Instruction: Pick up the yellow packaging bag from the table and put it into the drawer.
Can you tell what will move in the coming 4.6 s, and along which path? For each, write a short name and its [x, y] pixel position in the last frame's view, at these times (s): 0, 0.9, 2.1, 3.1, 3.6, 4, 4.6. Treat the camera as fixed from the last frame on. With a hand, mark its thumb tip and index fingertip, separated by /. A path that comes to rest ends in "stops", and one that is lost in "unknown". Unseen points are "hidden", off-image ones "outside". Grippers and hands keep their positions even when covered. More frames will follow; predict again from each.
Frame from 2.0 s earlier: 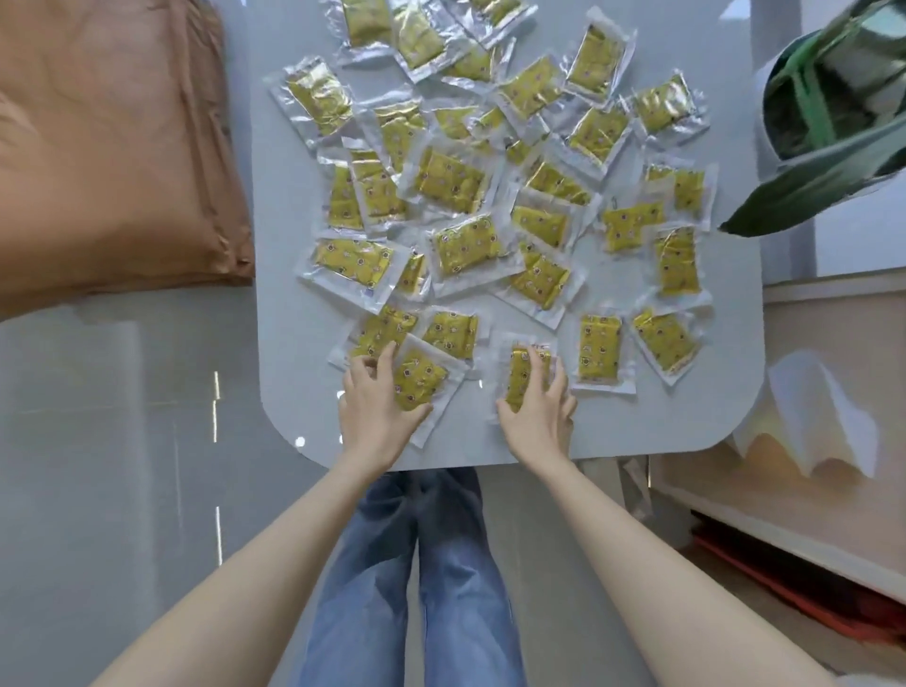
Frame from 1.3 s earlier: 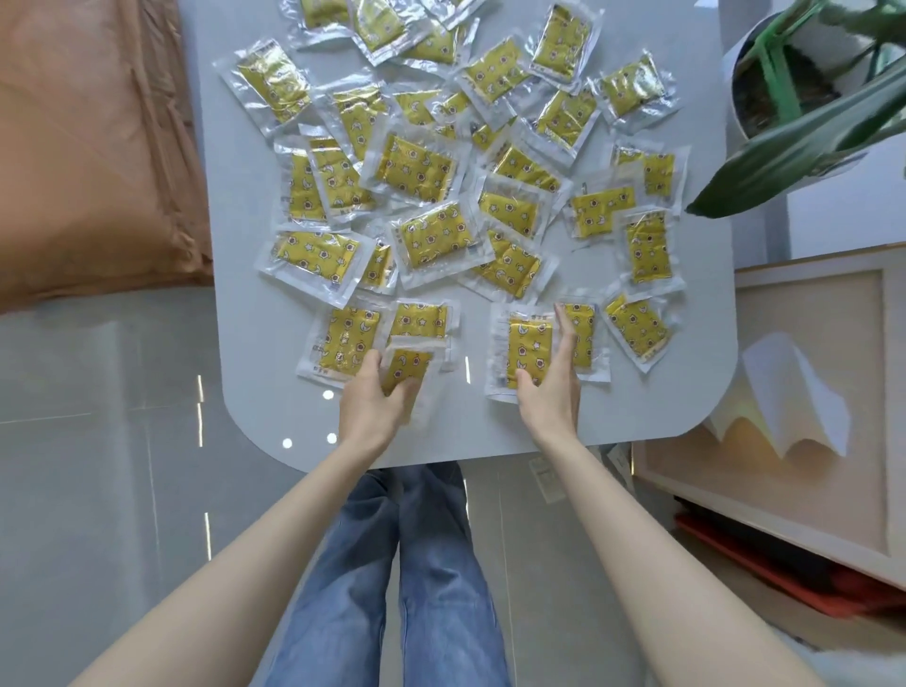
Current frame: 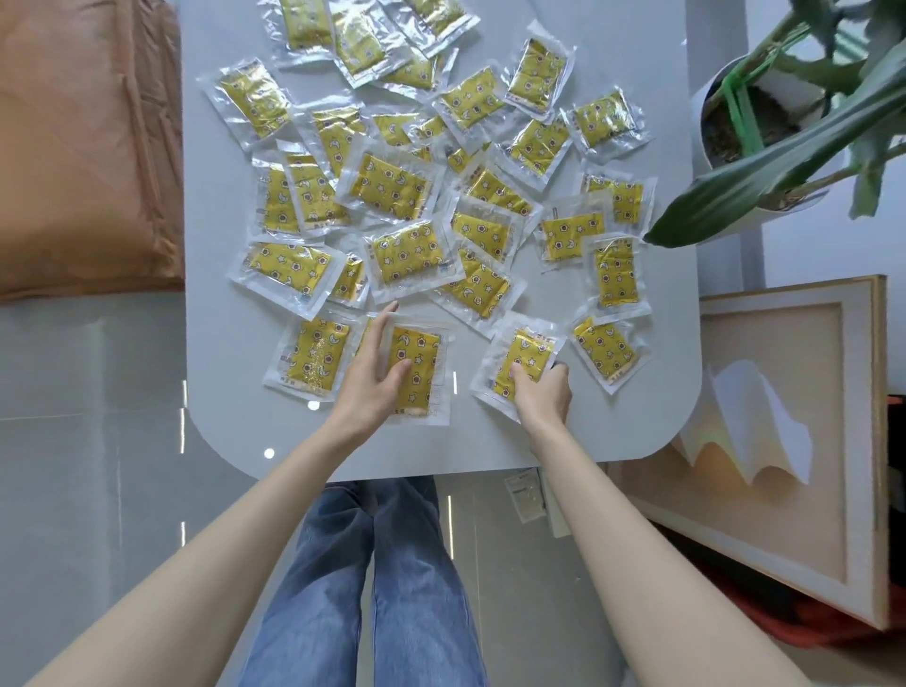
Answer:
yellow packet in clear wrapper: [413, 371] outside outside [191, 35] outside [70, 46] [69, 45]
stack of yellow packets: [522, 364] outside outside [222, 71] [102, 36] [105, 86] [105, 93]
white drawer with gray wood bottom: hidden [306, 95] [306, 95] [279, 135] [190, 75] [158, 58] [158, 58]
left hand: [413, 358]/[398, 301] outside outside [210, 77]/[218, 86] [108, 57]/[125, 70] [57, 44]/[72, 51] [48, 33]/[80, 66]
right hand: [522, 363]/[537, 372] outside outside [200, 46]/[229, 46] [81, 14]/outside [80, 61]/[100, 60] [68, 61]/[103, 61]

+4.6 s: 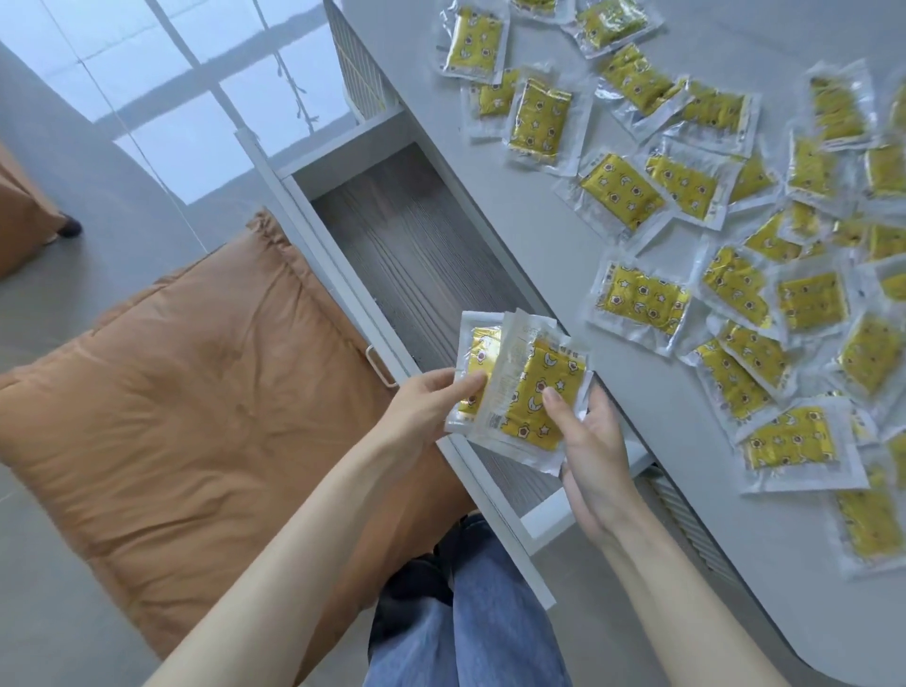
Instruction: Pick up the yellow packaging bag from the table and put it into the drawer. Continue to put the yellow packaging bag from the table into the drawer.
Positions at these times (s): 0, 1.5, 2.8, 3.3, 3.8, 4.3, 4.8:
yellow packet in clear wrapper: [483, 368] [514, 354] [541, 386] [541, 395] stops
stack of yellow packets: [544, 392] [564, 410] [583, 435] [587, 455] stops
left hand: [485, 372]/[491, 380] [476, 380]/[523, 341] [514, 407]/[546, 366] [567, 419]/[593, 350] unknown
right hand: [539, 389]/[544, 364] [521, 437]/[531, 384] [543, 456]/[566, 408] [690, 525]/[673, 474] unknown

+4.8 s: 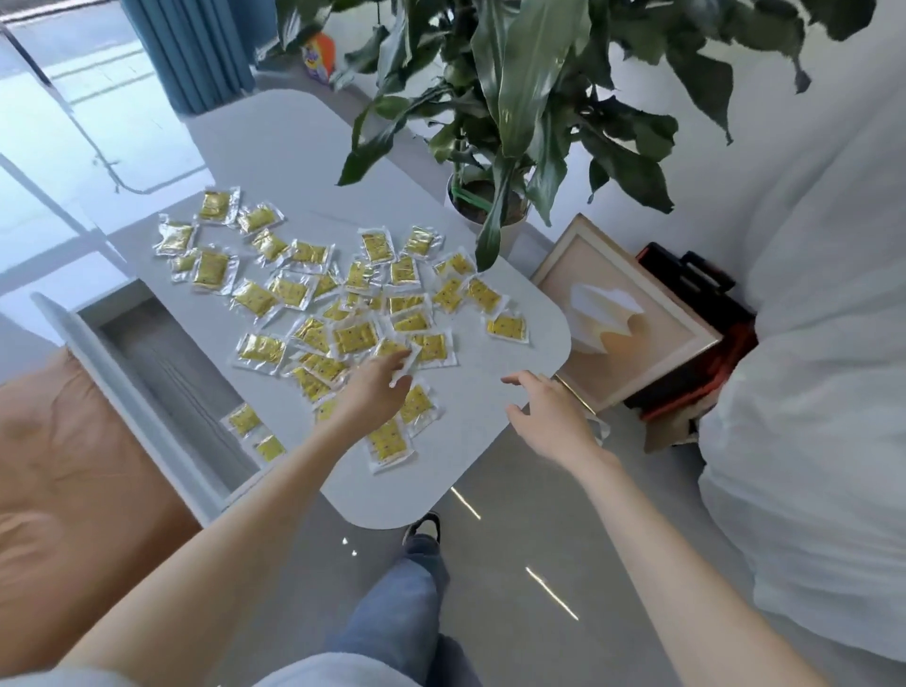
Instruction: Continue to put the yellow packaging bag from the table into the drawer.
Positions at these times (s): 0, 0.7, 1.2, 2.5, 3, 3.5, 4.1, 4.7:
yellow packet in clear wrapper: [430, 347] [430, 347] [430, 345] [452, 385] [455, 384] [453, 401] [454, 394] [414, 416]
stack of yellow packets: [483, 295] [483, 295] [483, 295] [462, 344] [499, 366] [494, 383] [502, 379] [478, 364]
left hand: [406, 374]/[409, 348] [446, 359]/[431, 340] [462, 369]/[446, 347] [466, 392]/[425, 362] [449, 378]/[440, 375] [460, 386]/[434, 385] [453, 390]/[450, 394] [404, 404]/[398, 406]
right hand: [513, 398]/[504, 374] [497, 340]/[492, 314] [486, 345]/[489, 315] [457, 353]/[465, 331] [494, 363]/[494, 361] [493, 386]/[496, 360] [493, 378]/[502, 368] [473, 367]/[471, 357]

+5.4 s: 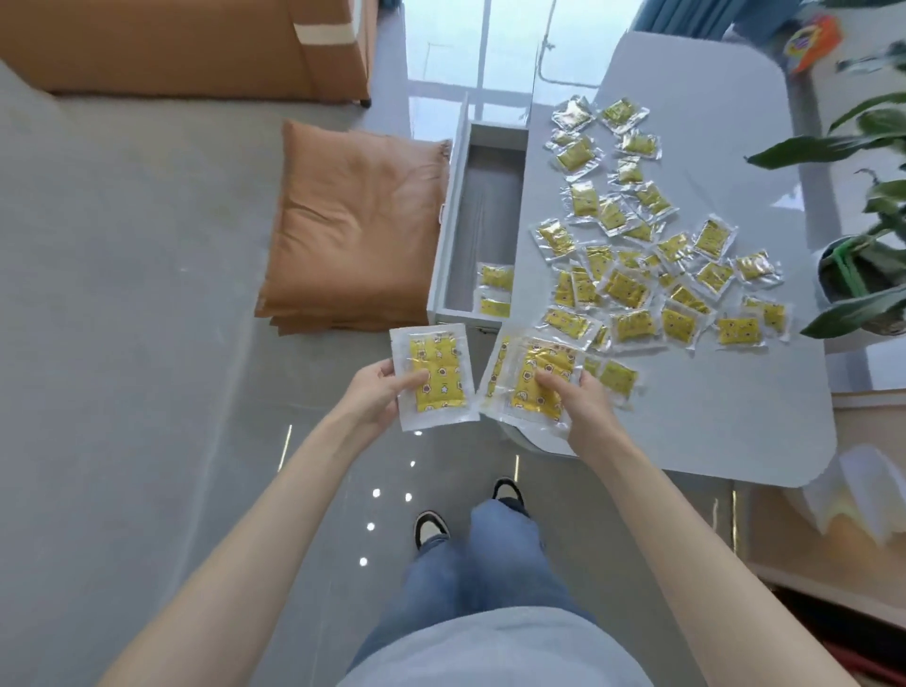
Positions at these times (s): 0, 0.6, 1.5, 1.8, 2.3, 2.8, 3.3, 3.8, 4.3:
yellow packet in clear wrapper: [436, 374] [369, 224] [418, 155] [462, 198] [493, 252] stops
stack of yellow packets: [539, 380] [460, 261] [450, 242] [477, 274] [495, 297] [500, 289] [500, 284] stops
left hand: [428, 380]/[430, 366] [356, 211]/[357, 203] [414, 135]/[422, 136] [461, 180]/[466, 181] [494, 237]/[499, 234] [498, 243]/[510, 231] [477, 253]/[503, 254] [482, 242]/[506, 241] [488, 174]/[511, 178]
right hand: [533, 367]/[542, 367] [452, 249]/[459, 249] [441, 222]/[448, 230] [472, 253]/[476, 268] [499, 279]/[503, 302] [499, 283]/[507, 293] [476, 282]/[503, 268] [480, 271]/[505, 265] [488, 218]/[502, 215]

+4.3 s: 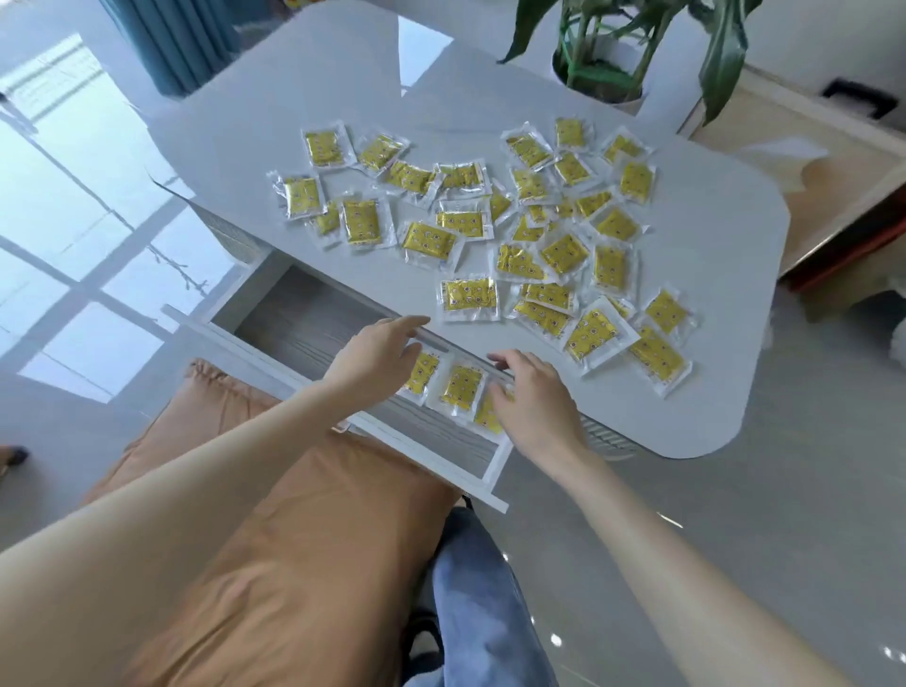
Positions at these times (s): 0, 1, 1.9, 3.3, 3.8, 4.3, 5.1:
yellow packet in clear wrapper: [610, 268] [610, 268] hidden [608, 262] [634, 281] [634, 279] [626, 271]
stack of yellow packets: [616, 225] [616, 225] [616, 225] [609, 227] [643, 239] [647, 248] [628, 233]
left hand: [411, 340]/[426, 311] outside outside/[904, 94] [626, 261]/[594, 245] [662, 287]/[628, 265] [652, 275]/[616, 265] [629, 250]/[611, 274]
right hand: [496, 376]/[489, 351] outside outside [613, 228]/[586, 207] [653, 245]/[625, 221] [659, 253]/[641, 227] [643, 231]/[629, 204]

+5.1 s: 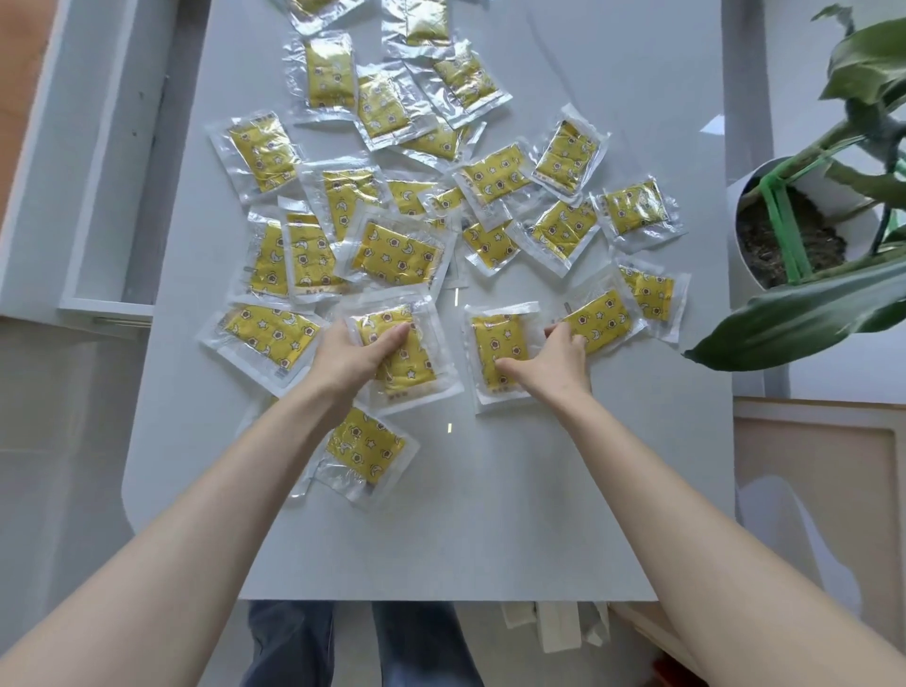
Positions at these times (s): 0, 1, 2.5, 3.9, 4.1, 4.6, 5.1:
yellow packet in clear wrapper: [398, 348] [280, 354] hidden [160, 85] [211, 121] [237, 130] [228, 123]
stack of yellow packets: [503, 350] [465, 342] outside [177, 193] [217, 204] [225, 185] [207, 244]
left hand: [408, 327]/[388, 330] [273, 345]/[257, 335] unknown
right hand: [495, 359]/[548, 331] [448, 370]/[474, 351] outside [148, 168]/[189, 220] [199, 193]/[226, 235] [216, 198]/[212, 200] [197, 262]/[202, 271]

